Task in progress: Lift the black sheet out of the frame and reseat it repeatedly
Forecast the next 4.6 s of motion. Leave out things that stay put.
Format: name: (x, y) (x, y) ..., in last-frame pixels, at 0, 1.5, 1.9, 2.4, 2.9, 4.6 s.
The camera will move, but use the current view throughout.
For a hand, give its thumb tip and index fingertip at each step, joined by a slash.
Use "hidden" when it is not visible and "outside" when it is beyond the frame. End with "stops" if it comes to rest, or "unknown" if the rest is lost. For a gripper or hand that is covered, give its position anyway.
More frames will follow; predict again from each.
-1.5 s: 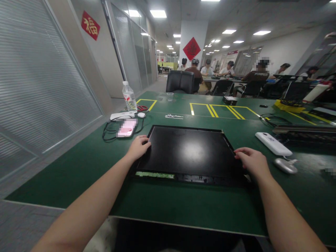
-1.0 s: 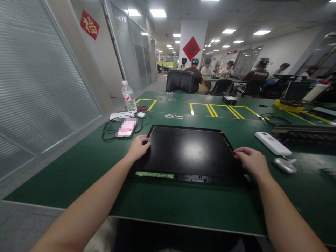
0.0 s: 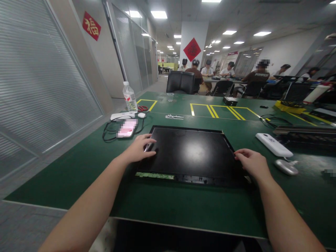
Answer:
left hand: (155, 153)/(156, 143) (159, 171)/(172, 170) (159, 171)/(172, 170) (160, 159)/(166, 156) (147, 146)/(141, 150) (151, 138)/(143, 139)

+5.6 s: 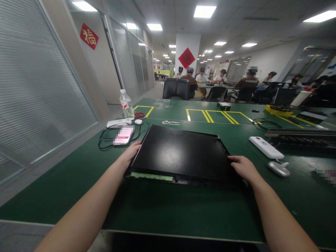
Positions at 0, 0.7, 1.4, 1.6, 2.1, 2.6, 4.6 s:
black glossy sheet: (184, 152) (184, 151) (184, 150) (183, 150) (183, 148) (183, 145) (257, 143)
left hand: (148, 145)/(145, 141) (149, 144)/(144, 141) (149, 143)/(148, 139) (147, 140)/(149, 135) (145, 142)/(147, 132) (140, 141)/(145, 130) (142, 154)/(144, 150)
right hand: (233, 164)/(226, 158) (232, 164)/(226, 158) (232, 164)/(226, 158) (232, 164)/(226, 158) (231, 161)/(227, 156) (232, 153)/(231, 151) (259, 155)/(277, 156)

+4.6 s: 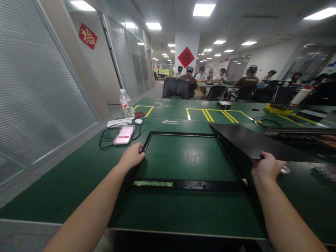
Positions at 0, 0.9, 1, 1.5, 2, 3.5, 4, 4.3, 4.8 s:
black glossy sheet: (257, 141) (249, 139) (248, 139) (248, 139) hidden (202, 143) (185, 145) (181, 144) (178, 144)
left hand: (142, 153)/(144, 149) (143, 154)/(144, 148) (143, 153)/(144, 148) (142, 153)/(144, 148) (144, 147)/(143, 145) (145, 140)/(151, 139) (141, 138)/(146, 133) (141, 137)/(144, 130) (137, 138)/(141, 131)
right hand: (259, 153)/(277, 154) (252, 152)/(266, 154) (250, 152)/(261, 153) (251, 151)/(261, 152) unknown

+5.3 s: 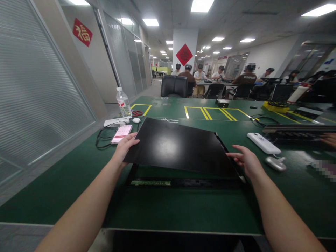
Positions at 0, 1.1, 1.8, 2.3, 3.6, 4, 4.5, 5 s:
black glossy sheet: (180, 146) (182, 149) stops
left hand: (140, 141)/(139, 135) (146, 145)/(144, 139) (146, 146)/(144, 141) (146, 148)/(143, 144) (143, 142)/(144, 142) (145, 143)/(146, 140) stops
right hand: (236, 147)/(232, 145) (236, 149)/(233, 148) (233, 150)/(231, 150) (231, 153)/(228, 152) (230, 153)/(228, 154) stops

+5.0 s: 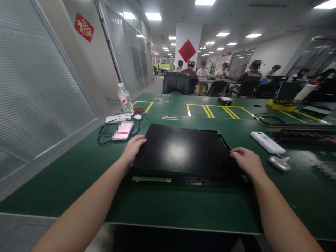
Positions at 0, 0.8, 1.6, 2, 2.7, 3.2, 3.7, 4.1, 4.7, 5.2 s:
left hand: (147, 139)/(147, 138) (148, 140)/(147, 137) (149, 146)/(146, 145) (148, 147)/(148, 146) (147, 148)/(146, 145) (156, 156)/(157, 148) (159, 176)/(163, 170) (156, 176)/(162, 171) (155, 175)/(163, 171) (153, 175)/(163, 172)
right hand: (233, 152)/(231, 154) (234, 152)/(231, 154) (234, 152)/(231, 152) (234, 151)/(231, 152) (233, 152)/(231, 153) (234, 152)/(231, 153) (234, 152)/(231, 153) (232, 152)/(228, 152) (224, 158)/(217, 153) (224, 158)/(217, 154)

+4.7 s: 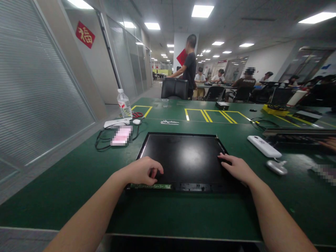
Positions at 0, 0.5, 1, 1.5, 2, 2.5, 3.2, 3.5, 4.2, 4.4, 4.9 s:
left hand: (154, 182)/(162, 177) (152, 181)/(162, 178) (159, 177)/(160, 172) (144, 152)/(141, 154) (140, 154)/(138, 158) (139, 151)/(138, 158) (141, 146)/(137, 148) (143, 143)/(137, 146) unknown
right hand: (222, 163)/(216, 158) (222, 163)/(216, 158) (224, 159)/(218, 158) (230, 158)/(228, 155) (229, 159)/(227, 157) stops

